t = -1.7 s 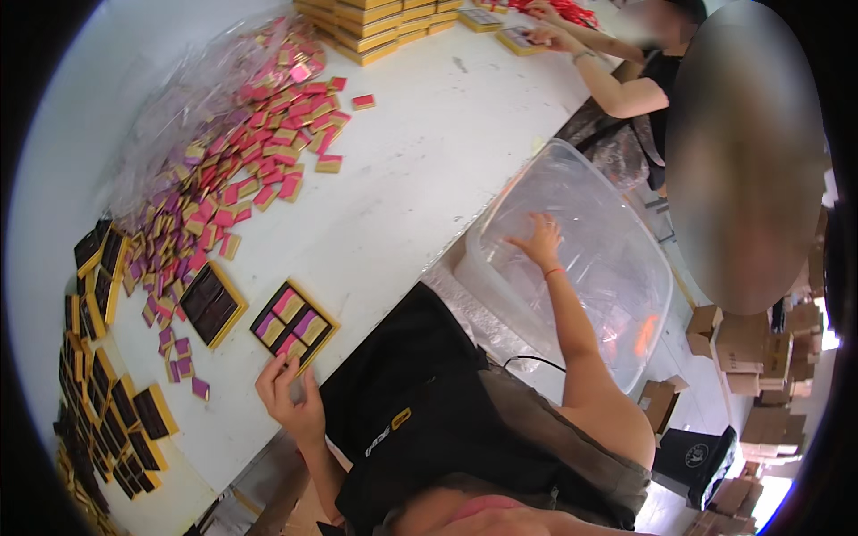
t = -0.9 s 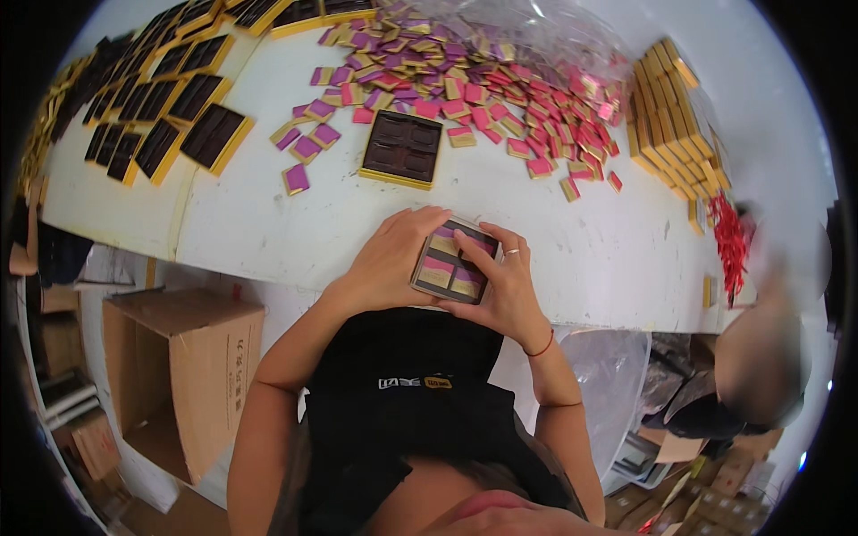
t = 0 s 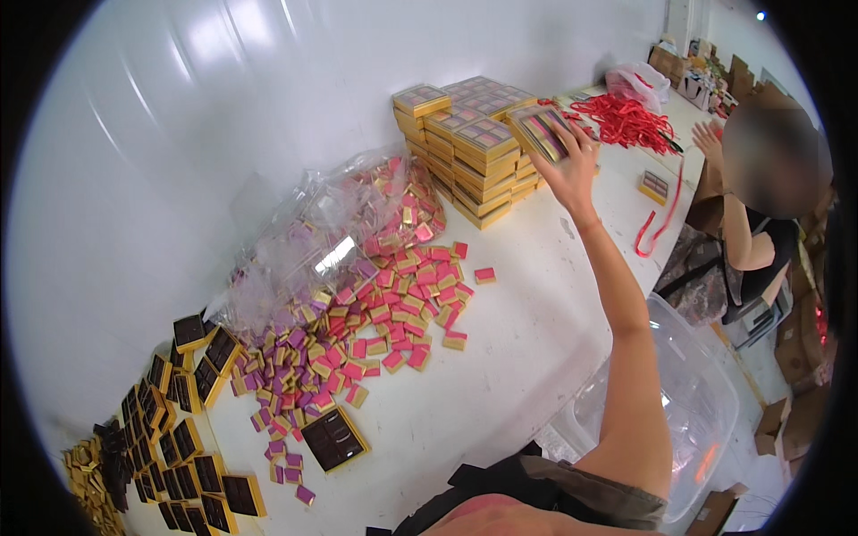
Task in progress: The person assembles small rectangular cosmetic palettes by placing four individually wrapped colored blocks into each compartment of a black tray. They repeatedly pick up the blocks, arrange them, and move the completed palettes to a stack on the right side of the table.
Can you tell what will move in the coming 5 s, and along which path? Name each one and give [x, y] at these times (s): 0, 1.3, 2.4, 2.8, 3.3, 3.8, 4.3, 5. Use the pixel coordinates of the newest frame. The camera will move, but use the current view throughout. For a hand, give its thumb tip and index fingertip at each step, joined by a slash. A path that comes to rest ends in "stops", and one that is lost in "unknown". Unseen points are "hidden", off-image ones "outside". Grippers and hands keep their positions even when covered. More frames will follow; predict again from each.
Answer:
black four-compartment tray with gold sides: [243, 494] [243, 495] [417, 445] stops
pink and gold wrapped block: hidden hidden [394, 425] [401, 431] [421, 430] [415, 433] stops
pink and gold wrapped block: hidden hidden [413, 362] [413, 362] [413, 362] [406, 351] [398, 457] [406, 463]
left hand: [356, 504]/[359, 500] [262, 508]/[225, 500] [417, 475]/[404, 460] [468, 459]/[454, 444] [441, 474]/[439, 467] [437, 473]/[432, 467] [436, 472]/[388, 452] [422, 462]/[421, 452]
right hand: [529, 159]/[552, 126] [387, 411]/[357, 405] [407, 418]/[402, 414] [415, 422]/[405, 423] [454, 441]/[425, 425] [420, 347]/[412, 340] [426, 448]/[404, 443] [453, 468]/[416, 421]

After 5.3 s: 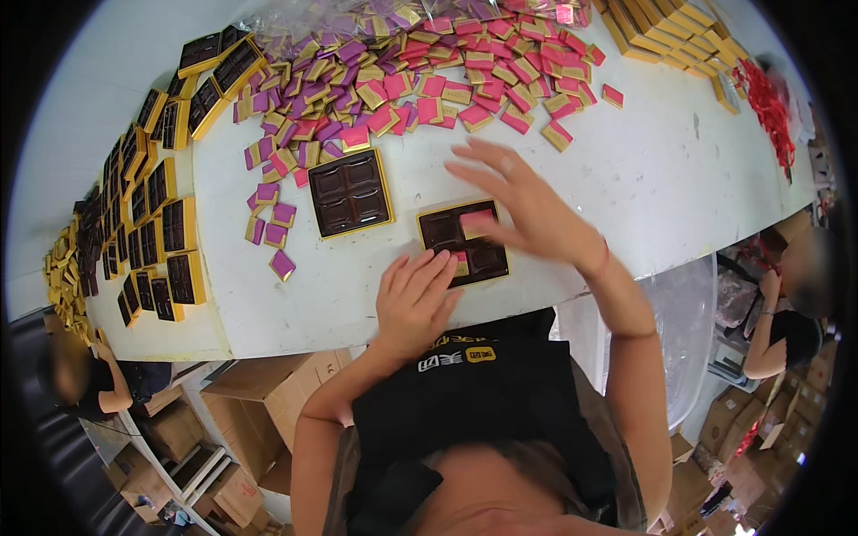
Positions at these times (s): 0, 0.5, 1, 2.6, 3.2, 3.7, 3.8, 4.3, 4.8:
black four-compartment tray with gold sides: [464, 244] [467, 244] [466, 244] [463, 249] [452, 246] [452, 244] [445, 246] [449, 249] [462, 257]
purple and gold wrapped block: hidden [432, 119] [448, 187] [443, 236] [433, 234] stops
clear plastic lid: hidden hidden hidden hidden hidden hidden hidden outside [455, 236]
left hand: [452, 288]/[457, 265] [448, 291]/[459, 267] [450, 292]/[452, 282] [464, 289]/[451, 238] [455, 288]/[444, 238] [377, 105]/[367, 79] [363, 11]/outside outside [424, 268]/[430, 257]
right hand: [471, 228]/[450, 167] [430, 119]/[415, 97] [455, 172]/[431, 159] [378, 115]/[376, 105] [489, 259]/[467, 249] [487, 286]/[474, 258] [480, 288]/[468, 261] [480, 288]/[480, 243] [469, 298]/[482, 176]

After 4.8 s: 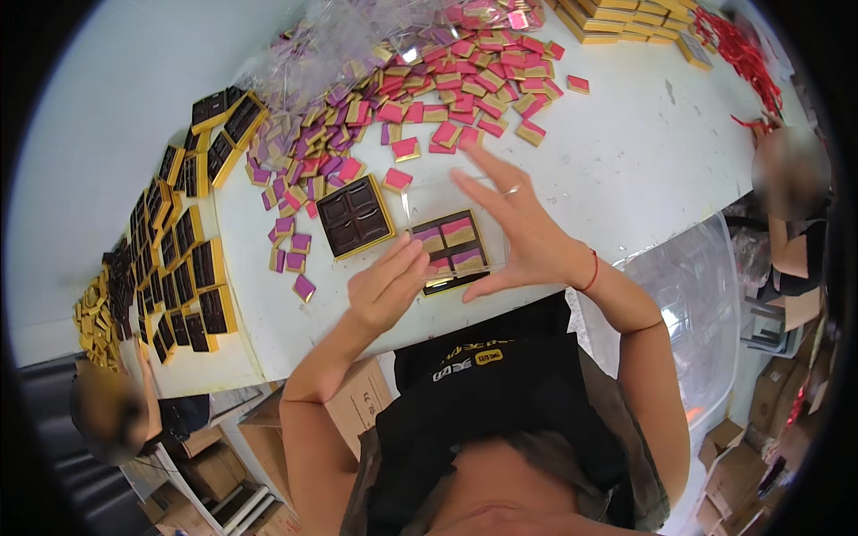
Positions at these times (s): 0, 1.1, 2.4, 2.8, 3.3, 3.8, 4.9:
black four-compartment tray with gold sides: [449, 251] [487, 230] hidden hidden hidden hidden hidden
pink and gold wrapped block: [459, 232] [503, 217] hidden hidden hidden hidden hidden
pink and gold wrapped block: [437, 269] [467, 243] hidden hidden hidden hidden hidden
purple and gold wrapped block: [428, 241] [471, 208] hidden hidden hidden hidden hidden
purple and gold wrapped block: [466, 261] [500, 249] hidden hidden hidden hidden hidden
clear plastic lid: [449, 239] [487, 228] hidden hidden hidden hidden hidden
black four-compartment tray with gold sides: [355, 216] [355, 216] [449, 246] [453, 248] [453, 248] [457, 256] [457, 256]
pink and gold wrapped block: hidden hidden [462, 142] [428, 231] [432, 241] hidden [425, 243]
purple and gold wrapped block: [304, 287] [304, 287] [304, 287] [304, 287] [306, 285] [418, 258] [450, 226]
left hand: [427, 273]/[428, 259] [446, 298]/[419, 253] [462, 290]/[427, 226] [458, 290]/[401, 226] [322, 288]/[296, 274] [413, 254]/[409, 238] [411, 187]/[405, 176]
right hand: [466, 290]/[450, 175] [505, 271]/[475, 224] [459, 127]/[445, 124] [436, 233]/[426, 227] [458, 281]/[430, 232] [436, 248]/[404, 225] [474, 226]/[458, 220]

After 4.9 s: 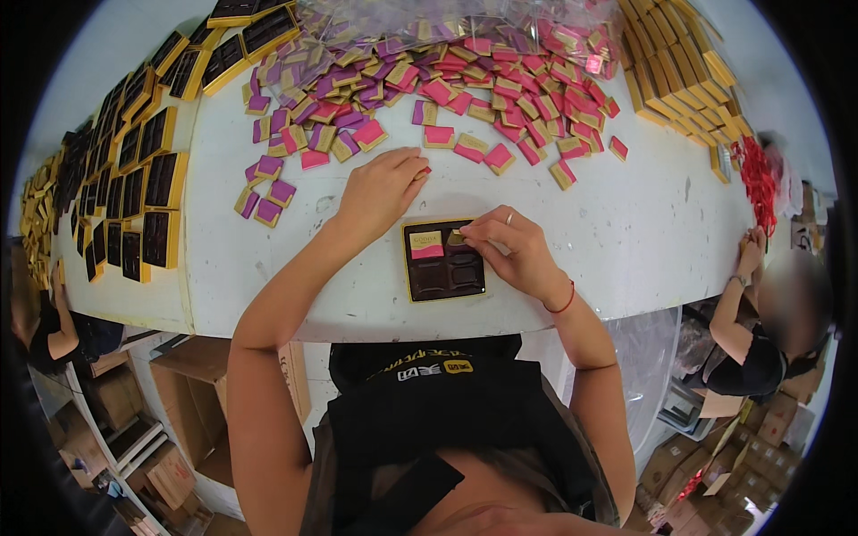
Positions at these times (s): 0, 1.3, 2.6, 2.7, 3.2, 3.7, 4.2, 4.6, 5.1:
pink and gold wrapped block: [421, 172] [471, 287] [469, 280] stops
purple and gold wrapped block: [267, 212] [267, 212] [293, 202] [312, 211] [369, 245] [429, 279] [434, 284] stops
clear plastic lid: hidden hidden hidden hidden hidden hidden outside [503, 254] [448, 269]
left hand: [424, 177]/[423, 163] [463, 301]/[470, 286] [285, 199]/[280, 191] [295, 199]/[301, 194] [436, 287]/[436, 274] [415, 306]/[437, 279] [426, 307]/[414, 229] [426, 307]/[412, 234] [425, 308]/[403, 223]
right hand: [475, 242]/[465, 232] [469, 303]/[465, 217] [468, 300]/[462, 220] [464, 302]/[470, 214] [453, 304]/[445, 214] [447, 274]/[445, 169] [355, 45]/outside [556, 265]/[510, 245] [478, 241]/[487, 208]

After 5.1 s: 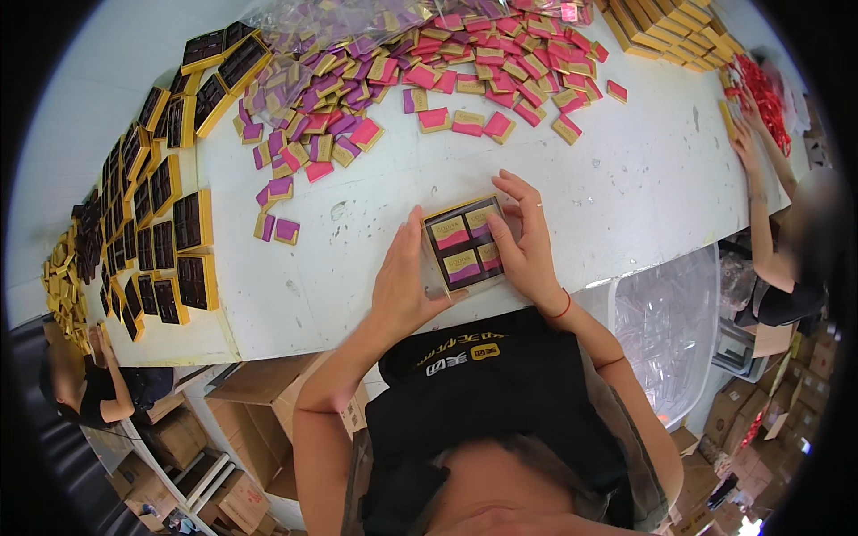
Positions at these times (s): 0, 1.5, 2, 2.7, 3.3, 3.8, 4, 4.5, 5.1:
black four-compartment tray with gold sides: [468, 245] [674, 71] [688, 81] stops
clear plastic lid: [466, 249] [677, 68] [691, 79] stops
black four-compartment tray with gold sides: [192, 221] [192, 221] [196, 231] [441, 220] [442, 228] stops
pink and gold wrapped block: hidden hidden hidden [461, 119] [423, 204] [422, 217] stops
purple and gold wrapped block: hidden hidden hidden hidden [344, 153] [354, 154] [368, 182] [460, 188] [460, 209]
left hand: [460, 292]/[417, 214] [352, 277]/[341, 259] [220, 247]/[192, 241] [429, 274]/[418, 243] [453, 263]/[411, 180] [368, 167]/[353, 145] [379, 192]/[364, 168] [413, 196]/[407, 159] [348, 153]/[328, 132]
right hand: [496, 215]/[497, 181] [664, 85]/[683, 74] [631, 83]/[657, 60] [469, 133]/[465, 105] [436, 209]/[434, 202] [453, 261]/[430, 179] [457, 238]/[441, 162] [472, 196]/[455, 165] [470, 220]/[453, 201]

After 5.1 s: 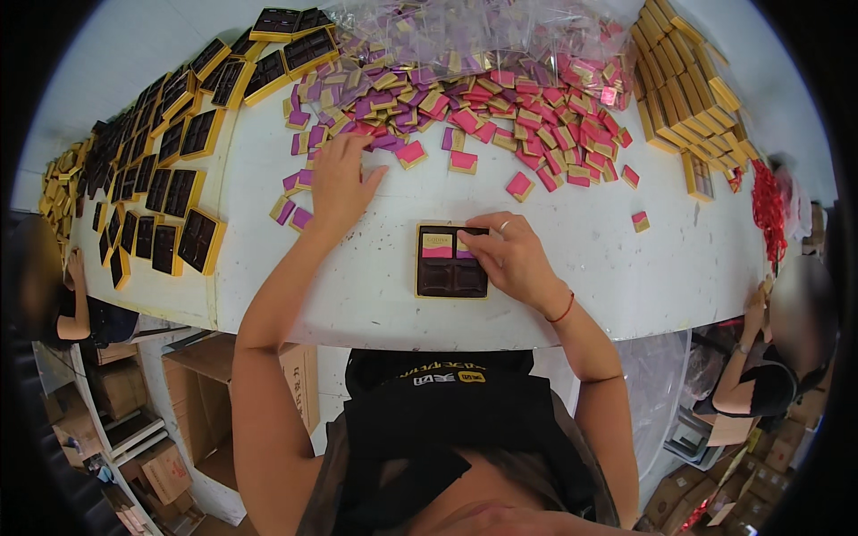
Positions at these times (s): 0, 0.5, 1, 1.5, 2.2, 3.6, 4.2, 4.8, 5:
purple and gold wrapped block: hidden [340, 148] [433, 264] [435, 278] stops
pink and gold wrapped block: [520, 186] [520, 186] [520, 186] [520, 186] [508, 213] [468, 282] stops
clear plastic lid: hidden hidden hidden hidden hidden hidden hidden [476, 68] [502, 182]
left hand: [380, 167]/[369, 142] [357, 157]/[335, 139] [450, 278]/[426, 252] [438, 310]/[439, 271] [429, 300]/[439, 276] [428, 303]/[439, 278] [445, 312]/[459, 288] [451, 309]/[462, 284] [444, 307]/[453, 278]
right hand: [472, 259]/[462, 237] [462, 306]/[457, 228] [464, 302]/[454, 220] [471, 277]/[468, 207] [516, 208]/[508, 199] [475, 301]/[466, 283] [492, 234]/[495, 191] [498, 97]/[477, 29] [549, 197]/[523, 189]

